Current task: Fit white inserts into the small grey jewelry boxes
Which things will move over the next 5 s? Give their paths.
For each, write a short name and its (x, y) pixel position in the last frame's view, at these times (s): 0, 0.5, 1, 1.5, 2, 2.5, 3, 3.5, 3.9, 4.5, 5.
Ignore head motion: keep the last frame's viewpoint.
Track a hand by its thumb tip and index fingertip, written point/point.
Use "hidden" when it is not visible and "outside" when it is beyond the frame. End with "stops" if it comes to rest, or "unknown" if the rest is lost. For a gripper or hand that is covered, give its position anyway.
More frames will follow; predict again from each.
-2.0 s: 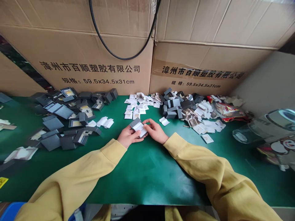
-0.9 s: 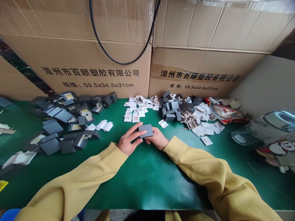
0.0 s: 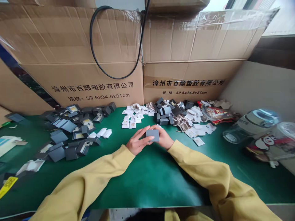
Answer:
small grey jewelry box: (153, 136) (185, 105) (182, 109) stops
small grey jewelry box: (93, 142) (93, 142) (93, 142) (78, 146) (122, 138) (137, 127) (135, 126) (145, 126) (152, 124) stops
flat white square insert: (159, 128) (159, 128) (159, 128) (159, 128) (159, 128) (159, 128) (157, 129) (156, 123) (153, 126) hidden hidden
left hand: (148, 142)/(154, 138) (182, 110)/(189, 107) (140, 131)/(144, 127) (90, 150)/(86, 144) (118, 146)/(121, 138) (138, 133)/(136, 123) (136, 133)/(135, 123) (141, 126)/(143, 121) (149, 124)/(151, 120) stops
right hand: (149, 141)/(151, 131) (187, 116)/(188, 112) (176, 122)/(176, 128) (159, 130)/(164, 137) (148, 135)/(152, 140) (146, 129)/(145, 129) (156, 127)/(155, 129) (157, 124)/(154, 122) (154, 124)/(152, 123) (152, 126)/(152, 127) (153, 126)/(154, 128)

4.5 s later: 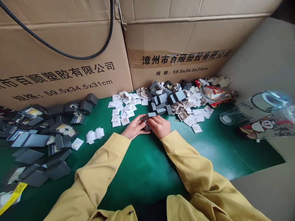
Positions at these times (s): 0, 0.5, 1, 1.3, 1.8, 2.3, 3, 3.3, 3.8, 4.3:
small grey jewelry box: (148, 121) (148, 122) (148, 121) (148, 120) (114, 113) (117, 113) (135, 116) (140, 119) stops
flat white square insert: hidden hidden hidden (146, 120) (116, 114) (120, 114) (136, 117) (140, 119) (142, 120) (141, 121)
flat white square insert: hidden hidden hidden hidden hidden (129, 106) (148, 113) (146, 112) (141, 116) (139, 117)
left hand: (146, 123)/(146, 116) (147, 123)/(147, 116) (147, 123)/(147, 116) (145, 121)/(145, 114) (111, 115)/(117, 112) (114, 115)/(120, 111) (131, 117)/(135, 113) (135, 120)/(137, 115) stops
right hand: (148, 122)/(148, 122) (149, 122)/(150, 122) (150, 121)/(150, 122) (150, 121)/(147, 119) (144, 122)/(142, 120) (126, 109)/(128, 104) (150, 114)/(149, 113) (150, 114)/(148, 108) (145, 116)/(142, 114) (144, 117)/(139, 114)

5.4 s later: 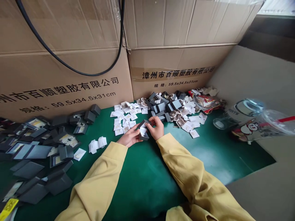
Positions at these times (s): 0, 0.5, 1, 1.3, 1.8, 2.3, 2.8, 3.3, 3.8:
small grey jewelry box: (143, 131) (125, 119) (120, 119) (122, 120) (134, 123) (129, 122) stops
flat white square insert: (143, 132) (126, 121) (122, 121) (123, 122) (133, 125) (129, 125) stops
flat white square insert: (144, 125) (124, 114) (119, 114) (121, 115) (134, 118) (129, 117) stops
white folded insert with flaps: hidden hidden (130, 105) (139, 118) (146, 127) (140, 127) stops
left hand: (140, 130)/(142, 124) (122, 121)/(128, 117) (117, 121)/(124, 117) (118, 121)/(126, 119) (129, 123)/(136, 121) (124, 122)/(129, 119) stops
right hand: (147, 123)/(149, 122) (142, 114)/(141, 113) (133, 106)/(130, 103) (143, 119)/(144, 118) (149, 127)/(149, 125) (145, 131)/(143, 125) (143, 133)/(143, 124) stops

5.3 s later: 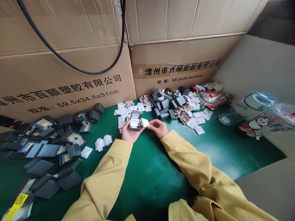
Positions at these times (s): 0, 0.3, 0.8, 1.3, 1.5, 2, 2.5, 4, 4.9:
small grey jewelry box: (135, 121) (136, 121) (136, 122) (137, 122) (137, 122) (139, 123) (141, 123) (145, 121) (144, 121)
flat white square insert: (136, 115) (136, 116) (137, 116) (138, 116) (138, 116) (140, 117) (142, 118) hidden hidden
left hand: (130, 120)/(135, 119) (131, 121)/(136, 119) (132, 121)/(137, 118) (133, 121)/(138, 118) (133, 121)/(139, 118) (134, 121)/(139, 119) (137, 122)/(141, 120) (147, 128)/(142, 118) (144, 125)/(140, 117)

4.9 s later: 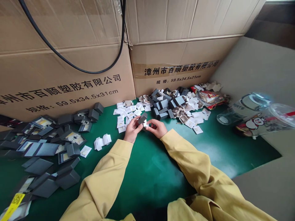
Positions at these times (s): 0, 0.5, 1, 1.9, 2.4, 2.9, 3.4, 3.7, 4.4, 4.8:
left hand: (143, 124)/(140, 116) (142, 123)/(140, 117) (141, 123)/(142, 118) (142, 124)/(141, 118) (142, 124)/(140, 118) (144, 125)/(142, 119) stops

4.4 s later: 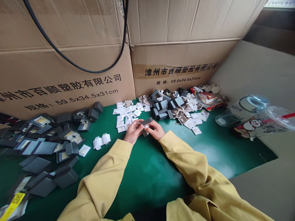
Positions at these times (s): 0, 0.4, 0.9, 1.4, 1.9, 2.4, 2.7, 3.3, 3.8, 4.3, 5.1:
white folded insert with flaps: (146, 127) (144, 126) (145, 126) (144, 127) (144, 127) (141, 124) (140, 124) (142, 127) (144, 125) stops
left hand: (144, 125)/(143, 121) (142, 124)/(141, 120) (142, 124)/(142, 120) (144, 125)/(142, 122) (142, 124)/(140, 121) (140, 123)/(138, 120) (139, 123)/(137, 119) (137, 121)/(140, 117) (142, 123)/(143, 124) (143, 124)/(142, 122) (145, 126)/(143, 124)
right hand: (145, 128)/(144, 128) (144, 128)/(143, 126) (145, 127)/(143, 125) (145, 127)/(145, 129) (144, 127)/(143, 127) (145, 129)/(141, 124) (143, 132)/(139, 125) (145, 127)/(147, 132) (146, 125)/(149, 129) (145, 127)/(146, 127) (146, 125)/(147, 124)

